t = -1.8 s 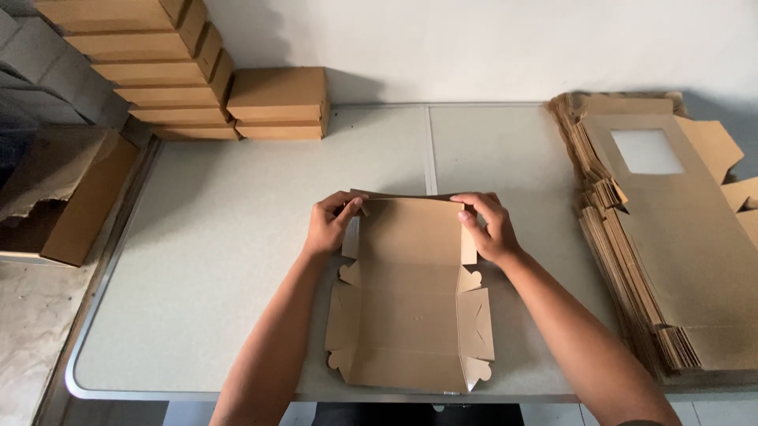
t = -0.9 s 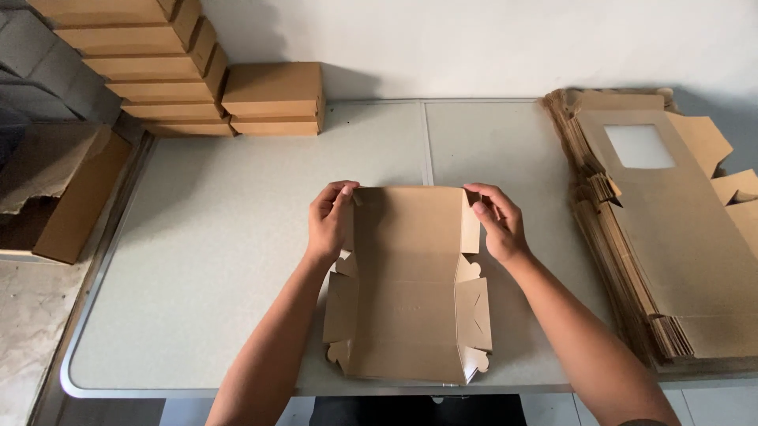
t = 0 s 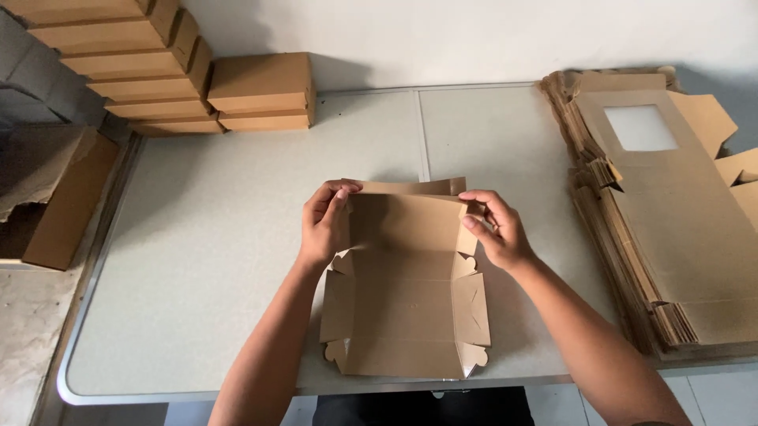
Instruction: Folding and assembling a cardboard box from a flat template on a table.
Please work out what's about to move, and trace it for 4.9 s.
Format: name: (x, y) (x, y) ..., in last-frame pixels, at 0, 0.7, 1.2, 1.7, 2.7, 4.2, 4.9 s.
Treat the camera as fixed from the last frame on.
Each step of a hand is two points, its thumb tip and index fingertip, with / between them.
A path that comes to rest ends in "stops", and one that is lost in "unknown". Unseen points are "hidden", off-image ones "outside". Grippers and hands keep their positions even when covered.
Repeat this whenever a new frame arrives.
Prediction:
left hand: (343, 188)/(356, 192) (361, 199)/(372, 199) (363, 207)/(370, 200) (420, 254)/(425, 240) (425, 256)/(437, 232) (448, 207)/(450, 206) (463, 217)/(459, 208)
right hand: (469, 219)/(465, 199) (473, 219)/(468, 202) (461, 218)/(467, 200) (459, 229)/(473, 208) (469, 205)/(468, 200) (465, 208)/(480, 199) (466, 206)/(476, 204)

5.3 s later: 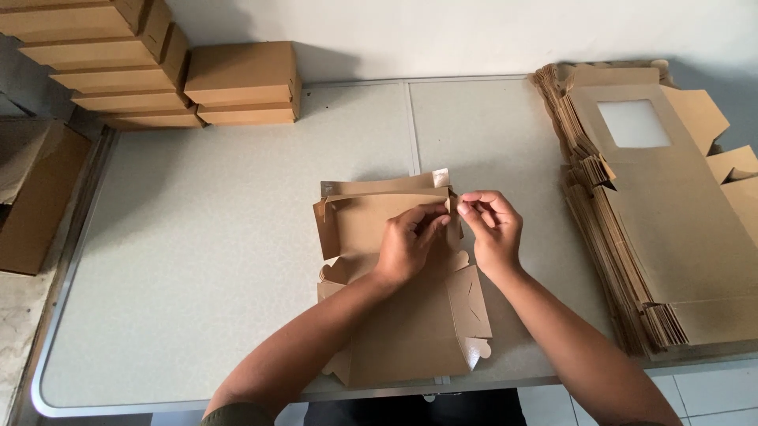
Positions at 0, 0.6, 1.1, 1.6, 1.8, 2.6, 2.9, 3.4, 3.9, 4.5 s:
left hand: (448, 216)/(446, 211) (446, 213)/(444, 212) (448, 218)/(452, 211) (443, 227)/(445, 199) (447, 225)/(449, 203) (332, 214)/(324, 216) (332, 211)/(325, 209) (336, 215)/(333, 215) stops
right hand: (462, 204)/(466, 202) (451, 214)/(463, 197) (451, 208)/(469, 186) (450, 200)/(463, 184) (449, 203)/(465, 181) (449, 197)/(454, 190) (450, 195)/(452, 193) (439, 198)/(440, 195) (345, 223)/(342, 204) (351, 213)/(344, 206)

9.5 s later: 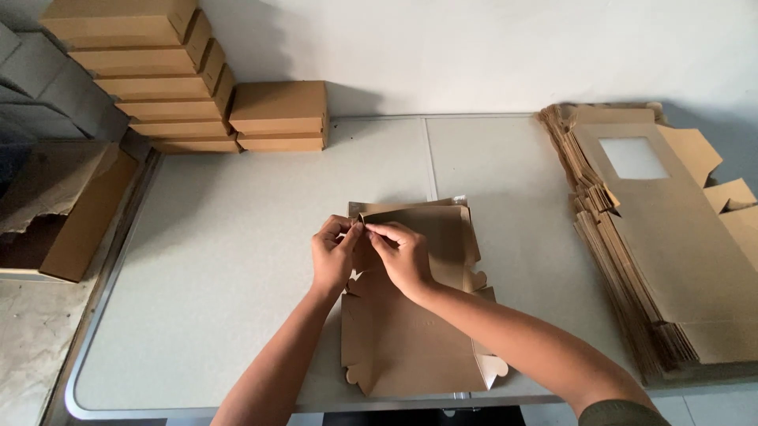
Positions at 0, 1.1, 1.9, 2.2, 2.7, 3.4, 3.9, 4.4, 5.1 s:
right hand: (371, 233)/(363, 227) (367, 232)/(359, 225) (359, 262)/(360, 219) (366, 236)/(356, 217) (358, 230)/(354, 224) (366, 245)/(356, 228) (370, 228)/(360, 224) (371, 227)/(367, 224) (374, 235)/(362, 213)

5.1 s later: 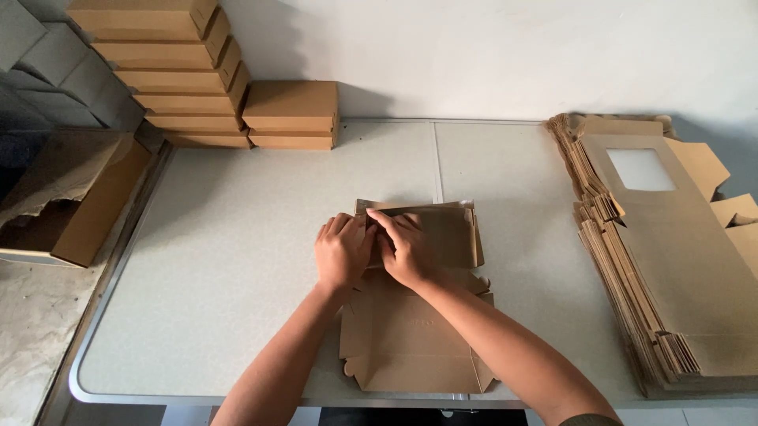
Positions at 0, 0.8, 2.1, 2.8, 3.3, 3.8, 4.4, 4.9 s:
left hand: (371, 229)/(364, 224) (364, 227)/(358, 229) (364, 223)/(358, 226) (363, 226)/(357, 228) (361, 220)/(356, 229) (362, 225)/(357, 228) (367, 225)/(356, 230) (359, 255)/(347, 265)
right hand: (380, 234)/(369, 211) (381, 235)/(370, 209) (381, 241)/(368, 211) (397, 241)/(385, 224) (553, 403)/(430, 344) (527, 400)/(484, 374) (490, 239)/(485, 240) (473, 273)/(497, 286)

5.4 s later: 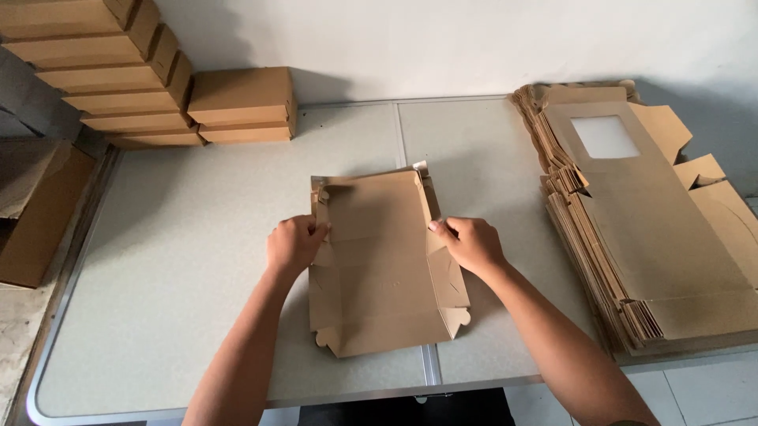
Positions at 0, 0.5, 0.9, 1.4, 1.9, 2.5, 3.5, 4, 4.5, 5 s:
brown cardboard box template: (381, 260) (373, 252) (375, 249) (374, 247) stops
left hand: (325, 227)/(309, 243) (321, 216)/(302, 217) (366, 295)/(368, 247) (369, 297)/(369, 247) (390, 302)/(395, 277) (391, 296)/(399, 273) (397, 312)/(400, 275) (397, 315)/(405, 275) (399, 314)/(409, 266) (340, 257)/(310, 257)
right hand: (435, 225)/(452, 243) (438, 244)/(441, 223) (439, 254)/(455, 253) (435, 257)/(455, 261) (414, 285)/(416, 286) (454, 329)/(450, 289) (438, 322)/(434, 288) (419, 260)/(423, 263) (424, 270)/(427, 272) (423, 269)/(426, 271)

